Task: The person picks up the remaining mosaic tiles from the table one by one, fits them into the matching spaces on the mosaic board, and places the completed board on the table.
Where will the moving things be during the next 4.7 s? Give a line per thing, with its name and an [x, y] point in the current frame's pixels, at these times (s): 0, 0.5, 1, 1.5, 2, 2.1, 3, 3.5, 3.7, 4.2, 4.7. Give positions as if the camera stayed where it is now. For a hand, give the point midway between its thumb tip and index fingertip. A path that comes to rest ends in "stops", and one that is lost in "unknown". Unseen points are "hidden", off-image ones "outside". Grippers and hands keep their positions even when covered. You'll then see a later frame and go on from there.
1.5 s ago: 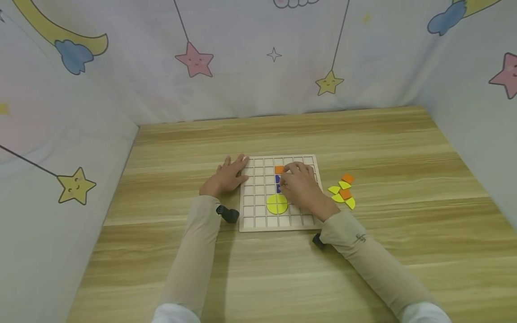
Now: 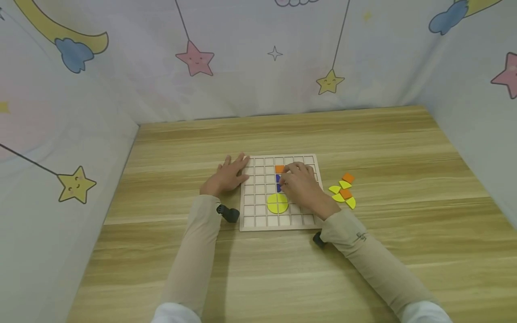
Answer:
right hand: [276, 186] [279, 186] [290, 184] [301, 183] [318, 178] [321, 178] [332, 189] stops

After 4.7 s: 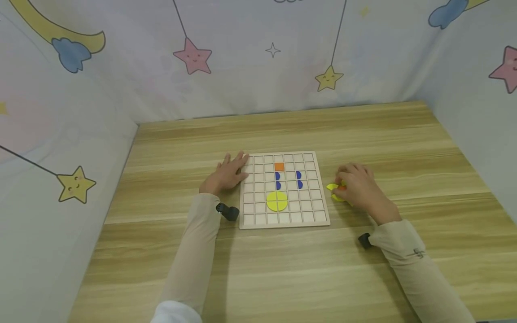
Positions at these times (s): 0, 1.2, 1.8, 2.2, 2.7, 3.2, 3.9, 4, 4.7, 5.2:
yellow quarter-circle tile: [332, 187] [315, 182] [299, 190] [295, 192] stops
right hand: [330, 188] [314, 183] [297, 191] [294, 192] [292, 192] [292, 193] [292, 194] [293, 194] [313, 181] [336, 177]

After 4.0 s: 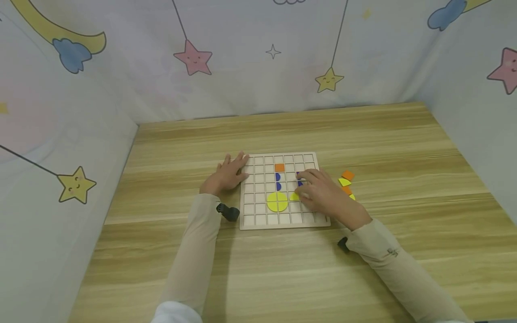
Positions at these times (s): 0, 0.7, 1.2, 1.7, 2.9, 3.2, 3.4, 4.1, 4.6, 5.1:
yellow quarter-circle tile: [344, 182] [344, 182] [344, 182] [343, 181] [337, 177] [331, 178] [328, 179] [315, 186] [308, 191] [306, 192]
right hand: [293, 194] [313, 182] [336, 178] [339, 181] [332, 178] [327, 180] [324, 180] [313, 188] [305, 194] [301, 195]

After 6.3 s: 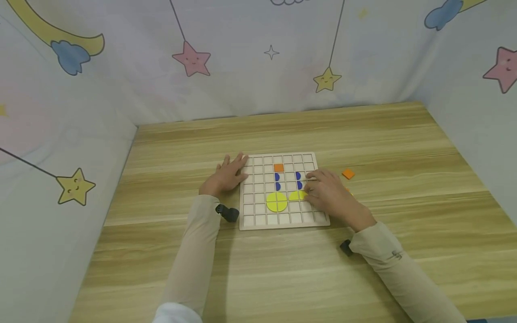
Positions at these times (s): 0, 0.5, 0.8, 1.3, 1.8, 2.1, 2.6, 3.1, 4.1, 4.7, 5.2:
yellow quarter-circle tile: [336, 200] [336, 200] [336, 200] [336, 198] [335, 196] [330, 192] [316, 192] [303, 198] [294, 204] stops
right hand: [300, 194] [316, 182] [327, 187] [331, 197] [331, 197] [326, 193] [312, 194] [300, 202] [290, 206] stops

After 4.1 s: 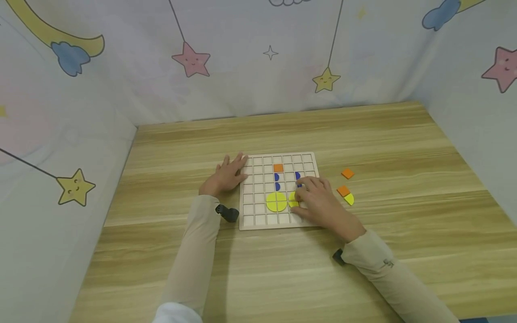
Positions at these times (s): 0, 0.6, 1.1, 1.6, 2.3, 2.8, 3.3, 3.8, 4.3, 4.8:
yellow quarter-circle tile: [350, 199] [350, 199] [350, 199] [350, 199] [350, 199] [349, 199] [349, 199] [349, 197] [341, 194] [330, 194]
right hand: [290, 205] [290, 205] [292, 203] [308, 197] [333, 195] [344, 199] [345, 200] [345, 199] [337, 196] [326, 195]

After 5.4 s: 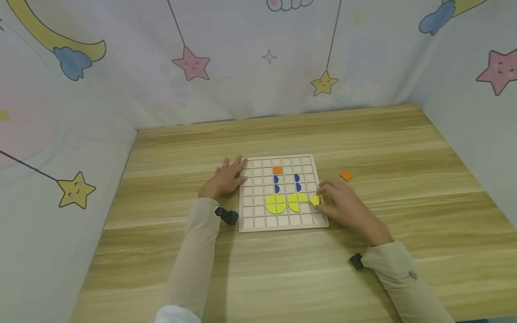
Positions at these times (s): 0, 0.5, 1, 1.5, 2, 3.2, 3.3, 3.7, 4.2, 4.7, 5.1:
yellow quarter-circle tile: [315, 200] [308, 204] [305, 207] stops
orange square tile: [343, 192] [343, 192] [343, 192] [343, 192] [343, 192] [343, 193] [343, 193] [342, 191] [336, 188] [317, 176] [301, 173]
right hand: [311, 202] [304, 206] [303, 207] [303, 206] [303, 205] [336, 194] [338, 195] [338, 195] [335, 190] [313, 179] [298, 176]

